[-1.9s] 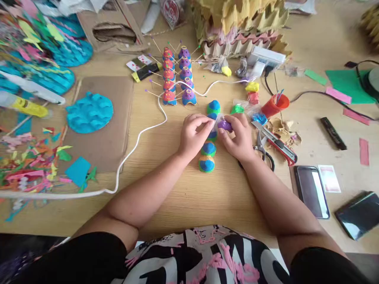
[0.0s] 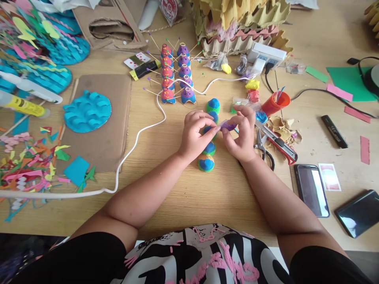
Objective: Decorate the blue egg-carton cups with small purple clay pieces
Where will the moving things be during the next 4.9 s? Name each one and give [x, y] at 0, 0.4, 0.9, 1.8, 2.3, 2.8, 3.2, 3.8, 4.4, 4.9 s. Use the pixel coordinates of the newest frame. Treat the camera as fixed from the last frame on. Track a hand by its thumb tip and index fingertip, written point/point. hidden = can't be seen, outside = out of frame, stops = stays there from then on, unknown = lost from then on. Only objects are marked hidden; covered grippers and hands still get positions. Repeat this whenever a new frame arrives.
small plastic bag of purple clay: [228, 125] [227, 126] [224, 123] [218, 125] [221, 121] [220, 123] [220, 126] [222, 125] [228, 123] [229, 125]
left hand: [219, 126]/[214, 128] [222, 128]/[217, 131] [221, 127]/[217, 130] [221, 130]/[221, 131] [219, 128]/[217, 129] [217, 129]/[214, 132] [215, 128]/[212, 131] [212, 121]/[211, 127] [219, 127]/[215, 116] [222, 131]/[218, 124]
right hand: [221, 131]/[223, 122] [222, 128]/[224, 127] [225, 129]/[223, 127] [216, 133]/[224, 135] [223, 130]/[218, 129] [220, 130]/[221, 134] [222, 130]/[224, 138] [214, 136]/[217, 116] [224, 126]/[224, 121] [226, 127]/[223, 126]

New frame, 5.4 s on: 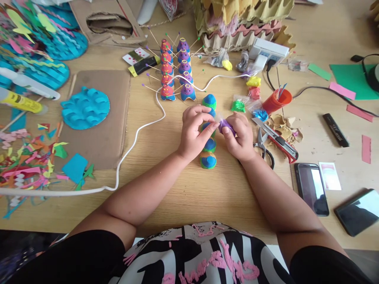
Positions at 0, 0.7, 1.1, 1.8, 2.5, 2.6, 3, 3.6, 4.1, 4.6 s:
small plastic bag of purple clay: [226, 125] [227, 125] [226, 126] [227, 128] [226, 127] [226, 126] [230, 120] [227, 121] stops
small purple clay piece: hidden hidden hidden hidden hidden hidden [206, 106] [218, 112] [216, 112] [221, 115]
left hand: [217, 122]/[213, 122] [215, 121]/[216, 117] [221, 126]/[222, 120] [220, 125]/[220, 123] [219, 123]/[217, 124] [216, 120]/[214, 121] [213, 120]/[207, 105] [214, 123]/[220, 111] [215, 124]/[217, 110] [220, 126]/[224, 112]
right hand: [222, 129]/[220, 128] [223, 126]/[222, 125] [225, 126]/[224, 129] [223, 129]/[222, 131] [220, 127]/[220, 127] [220, 126]/[220, 126] [226, 121]/[225, 118] [219, 127]/[220, 115] [216, 128]/[221, 109] [215, 128]/[218, 115]

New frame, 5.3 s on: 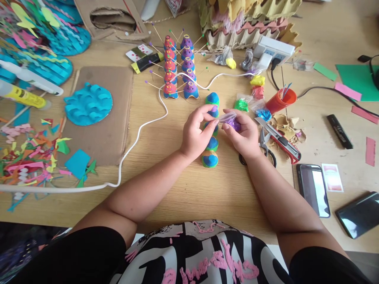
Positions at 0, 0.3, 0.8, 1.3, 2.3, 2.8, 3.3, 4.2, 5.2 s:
small purple clay piece: [214, 109] [213, 108] [218, 111] [219, 111] [220, 120] [224, 123] [220, 121] [222, 123] hidden
left hand: [217, 120]/[215, 107] [217, 120]/[214, 106] [221, 123]/[218, 110] [222, 124]/[218, 110] [198, 111]/[220, 121] [204, 115]/[222, 125] [202, 113]/[222, 122] [209, 118]/[225, 124] [215, 124]/[228, 134]
right hand: [222, 125]/[221, 113] [223, 125]/[220, 117] [223, 124]/[224, 124] [223, 123]/[225, 127] [215, 130]/[229, 106] [217, 126]/[222, 120] [230, 121]/[226, 119] [219, 130]/[221, 129] [217, 136]/[229, 121]

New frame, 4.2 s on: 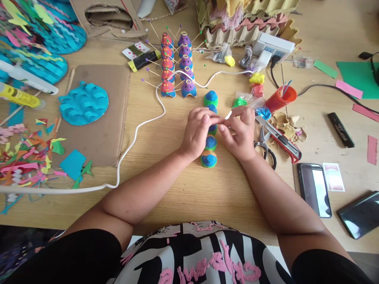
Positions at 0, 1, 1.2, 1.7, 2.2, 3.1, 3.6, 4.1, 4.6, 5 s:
small purple clay piece: [220, 121] hidden hidden [220, 123] [226, 123] [212, 115] [209, 111] [214, 114] [220, 118] [220, 118]
left hand: [207, 117]/[224, 123] [213, 122]/[227, 133] [209, 118]/[226, 129] [199, 111]/[222, 124] [228, 130]/[225, 122] [211, 110]/[216, 119] [208, 107]/[212, 115] [215, 112]/[216, 117] [219, 117]/[221, 118] [220, 117]/[222, 116]
right hand: [217, 129]/[220, 127] [215, 135]/[228, 119] [218, 132]/[231, 117] [219, 125]/[221, 121] [229, 118]/[232, 124] [229, 118]/[226, 126] [222, 119]/[223, 120] [222, 119]/[223, 118] [224, 118]/[221, 126] [222, 120]/[219, 124]

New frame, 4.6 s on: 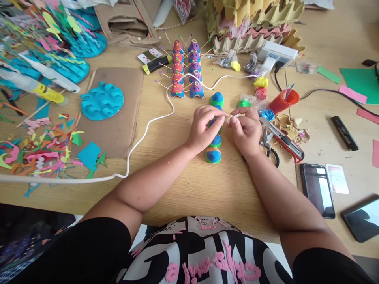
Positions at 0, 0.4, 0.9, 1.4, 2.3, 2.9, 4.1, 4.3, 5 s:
left hand: [226, 116]/[227, 117] [226, 115]/[228, 115] [231, 120]/[228, 119] [226, 113]/[221, 118] [219, 108]/[219, 112] [218, 112]/[220, 114] stops
right hand: [230, 117]/[226, 126] [228, 118]/[224, 123] [234, 117]/[226, 127] [219, 126]/[219, 113] [231, 120]/[227, 125] [230, 119]/[226, 122] [228, 118]/[221, 123] [229, 118]/[222, 125] [223, 117]/[222, 124]

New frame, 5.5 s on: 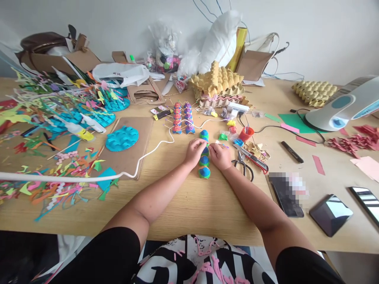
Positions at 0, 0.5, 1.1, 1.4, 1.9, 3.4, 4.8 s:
left hand: [206, 142]/[207, 145] [206, 140]/[206, 143] [204, 143]/[203, 143] [206, 146]/[207, 143] [208, 145]/[209, 143] [202, 141]/[202, 137] [204, 141]/[204, 143]
right hand: [208, 146]/[208, 150] [218, 140]/[213, 146] [211, 142]/[210, 144] [209, 142]/[206, 147] [209, 142]/[207, 152] [212, 139]/[212, 145] [202, 147]/[203, 146]

